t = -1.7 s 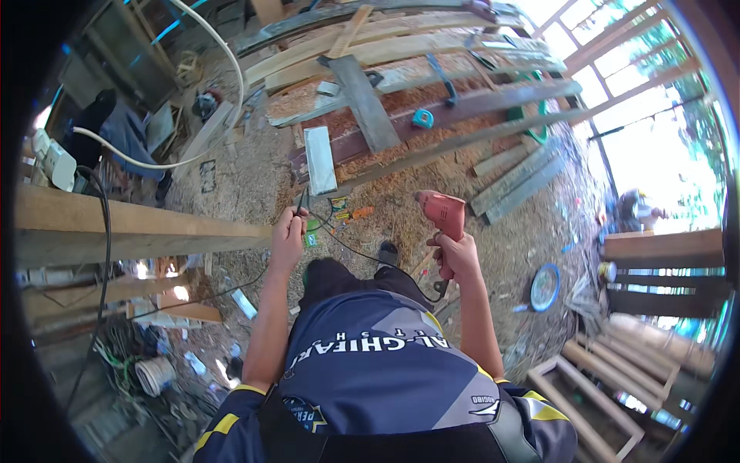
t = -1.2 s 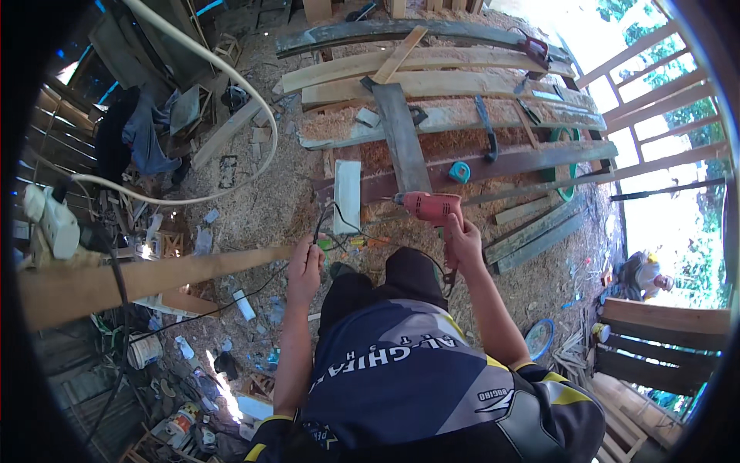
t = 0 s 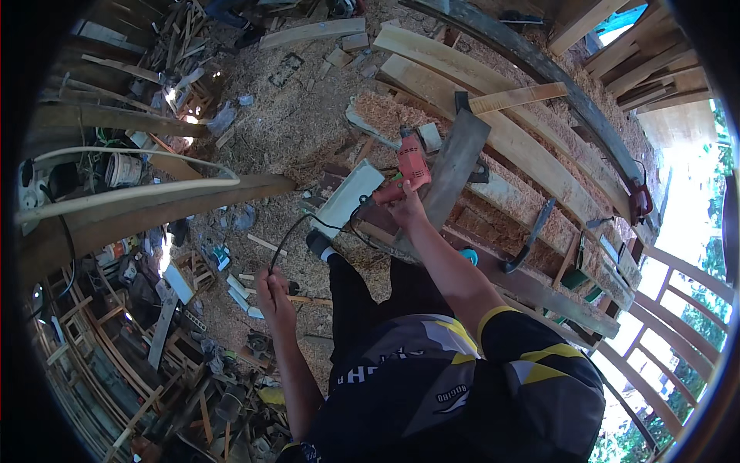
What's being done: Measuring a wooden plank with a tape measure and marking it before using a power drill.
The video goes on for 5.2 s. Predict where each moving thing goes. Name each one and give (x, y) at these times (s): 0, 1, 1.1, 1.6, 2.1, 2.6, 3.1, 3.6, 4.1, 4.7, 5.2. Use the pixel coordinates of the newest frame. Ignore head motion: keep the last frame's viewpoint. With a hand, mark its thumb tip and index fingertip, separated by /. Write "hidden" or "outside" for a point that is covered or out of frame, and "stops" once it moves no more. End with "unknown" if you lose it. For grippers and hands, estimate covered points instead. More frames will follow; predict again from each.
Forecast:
black power cord with plug: (277, 255) (308, 265) (306, 268) (304, 276) (314, 288) (315, 282) (238, 275) (40, 287) hidden hidden hidden
left hand: (270, 277)/(272, 265) (286, 276)/(286, 269) (292, 275)/(290, 269) (291, 290)/(285, 280) (317, 298)/(306, 277) (297, 287)/(293, 284) (207, 303)/(211, 298) (139, 311)/(142, 307) (167, 259)/(151, 227) (208, 218)/(221, 200) (188, 218)/(198, 201)
right hand: (405, 178)/(399, 178) (335, 242)/(331, 228) (317, 268)/(310, 252) (326, 273)/(324, 265) (336, 286)/(335, 273) (326, 290)/(323, 272) (252, 287)/(243, 266) unknown

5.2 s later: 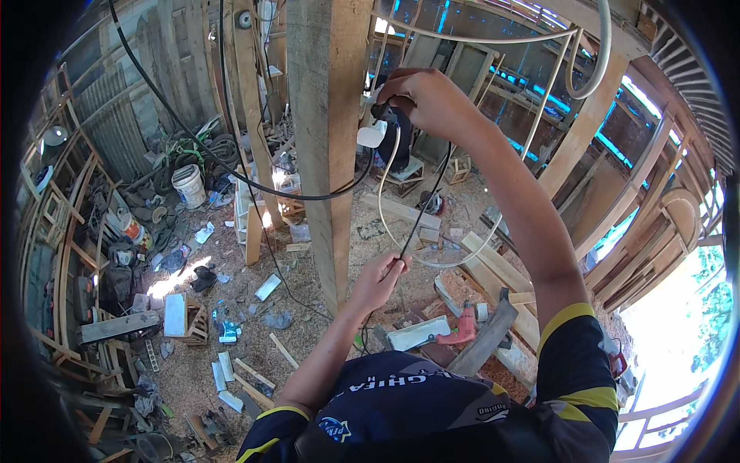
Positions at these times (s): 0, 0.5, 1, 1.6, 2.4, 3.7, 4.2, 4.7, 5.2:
left hand: (401, 264)/(408, 261) (390, 256)/(397, 251) (374, 247)/(377, 241) (330, 211)/(331, 209) (335, 195)/(331, 199) (397, 150)/(361, 137) (390, 144)/(358, 136) stops
right hand: (395, 101)/(382, 99) (397, 104)/(380, 101) (396, 102)/(382, 100) (393, 106)/(381, 102) (396, 117)/(377, 112) (413, 106)/(392, 107) (397, 106)/(382, 106) (404, 109)/(389, 109) (401, 115)/(386, 115)

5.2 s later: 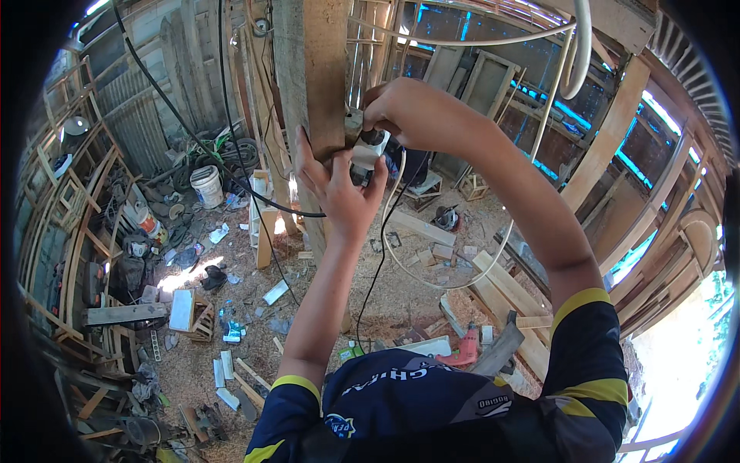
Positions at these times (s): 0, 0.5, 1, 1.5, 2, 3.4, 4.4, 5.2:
red power drill: (468, 347) (468, 347) (468, 347) (468, 347) (468, 347) (472, 349) (513, 355) (534, 373)
black power cord with plug: (371, 135) (370, 136) (366, 128) (354, 121) (429, 327) stops
left hand: (379, 159)/(351, 151) (378, 159)/(352, 152) (377, 155)/(348, 150) (374, 154)/(346, 148) (380, 255)/(366, 234) (410, 382)/(407, 360) (403, 403)/(401, 371) (408, 396)/(406, 373)
right hand: (395, 129)/(379, 129) (389, 129)/(372, 127) (387, 126)/(367, 125) (374, 132)/(358, 119) (490, 290)/(497, 270) (466, 355)/(462, 356) (502, 372)/(503, 363) (525, 394)/(522, 384)

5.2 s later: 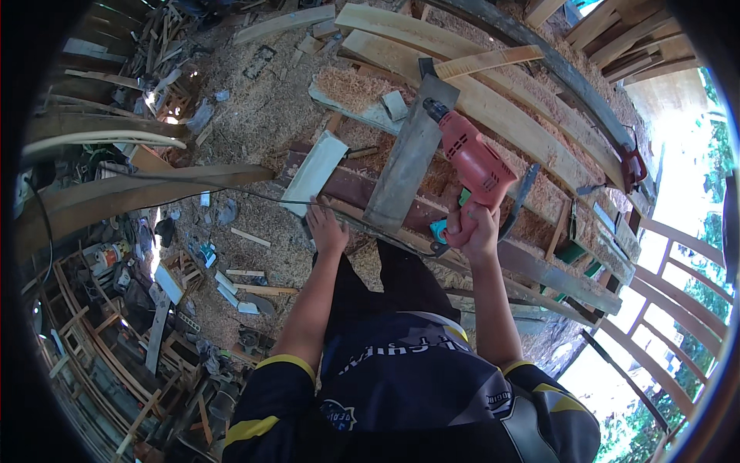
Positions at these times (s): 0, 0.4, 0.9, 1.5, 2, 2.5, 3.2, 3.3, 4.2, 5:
red power drill: (475, 166) (445, 190) (442, 260) (409, 307) (416, 300) (420, 285) (433, 297) (435, 298) (431, 285) (430, 285)
short whitish wooden board: (314, 172) (320, 171) (368, 182) (399, 187) (372, 170) (319, 167) stops
long gray wooden plank: (412, 154) (412, 154) (412, 154) (412, 154) (412, 154) (412, 154) (404, 180) (394, 174) (394, 162) (401, 162)
left hand: (345, 225)/(325, 202) (311, 204)/(293, 175) (338, 201)/(350, 170) (372, 200)/(389, 172) (346, 193)/(342, 158) (338, 211)/(333, 176) (377, 227)/(377, 204) (370, 221)/(362, 199) (367, 227)/(365, 213) (383, 229)/(378, 205)
right hand: (470, 206)/(463, 185) (441, 230)/(434, 205) (417, 292)/(425, 273) (388, 322)/(395, 309) (394, 315)/(402, 302) (399, 299)/(408, 285) (411, 312)/(420, 297) (414, 314)/(423, 298) (413, 304)/(422, 287) (411, 306)/(419, 289)

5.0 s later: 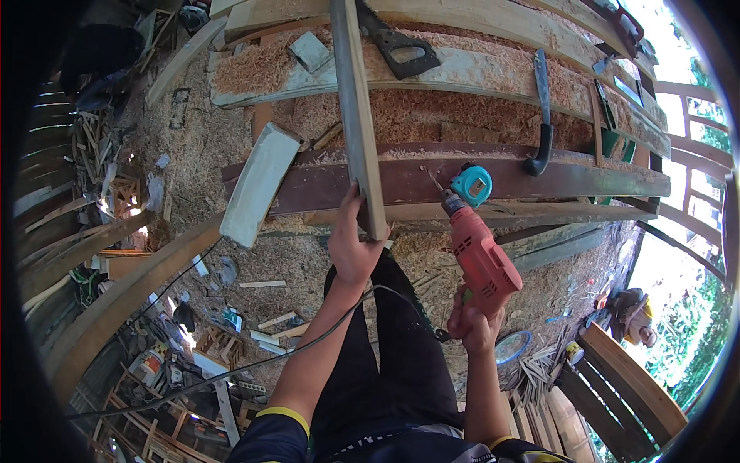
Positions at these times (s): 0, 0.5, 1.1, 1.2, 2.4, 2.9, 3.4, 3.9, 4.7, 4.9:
red power drill: (481, 262) (488, 261) (474, 257) (471, 257) (497, 273) (496, 266) (496, 263) (501, 266) stops
short whitish wooden board: (260, 184) (260, 184) (262, 175) (260, 175) (392, 204) (390, 216) (389, 211) (388, 215) (389, 219) (393, 219)
long gray wooden plank: (355, 113) (368, 108) (374, 121) stops
left hand: (386, 220)/(362, 193) (392, 224)/(383, 192) (267, 209)/(219, 186) (267, 210)/(221, 189) (359, 219)/(363, 203) (357, 221)/(365, 206) (353, 222)/(360, 210) (355, 219)/(361, 212) stops
right hand: (470, 310)/(470, 279) (476, 308)/(477, 279) (465, 306)/(465, 278) (464, 306)/(463, 278) (480, 317)/(485, 289) (479, 313)/(481, 282) stops

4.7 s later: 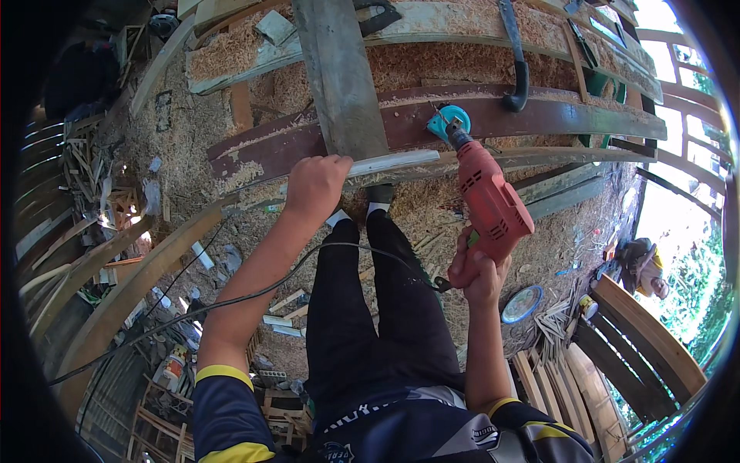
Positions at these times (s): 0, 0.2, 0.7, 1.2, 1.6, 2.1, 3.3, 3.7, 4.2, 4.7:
red power drill: (491, 200) (493, 199) (496, 193) (490, 183) (485, 182) (472, 178) (459, 182) (477, 193) (483, 198) (474, 189)
short whitish wooden board: (370, 166) (374, 165) (373, 163) (366, 140) (367, 137) (247, 159) stops
long gray wooden plank: (340, 74) (340, 74) (340, 74) (340, 74) (340, 74) (340, 74) (340, 74) (339, 67) (319, 68) (314, 77)
left hand: (339, 171)/(345, 167) (342, 174)/(348, 167) (343, 170)/(346, 167) (339, 160)/(340, 133) (338, 163)/(343, 118) (328, 171)/(293, 125) (295, 174)/(259, 143) (392, 123)/(340, 85) (340, 129)/(317, 103) (316, 119)/(310, 109)
right hand: (478, 252)/(478, 221) (479, 253)/(478, 220) (483, 245)/(481, 214) (479, 238)/(476, 205) (475, 237)/(472, 204) (467, 231)/(462, 198) (455, 236)/(449, 201) (469, 245)/(464, 212) (475, 247)/(471, 217) (468, 242)/(466, 209)

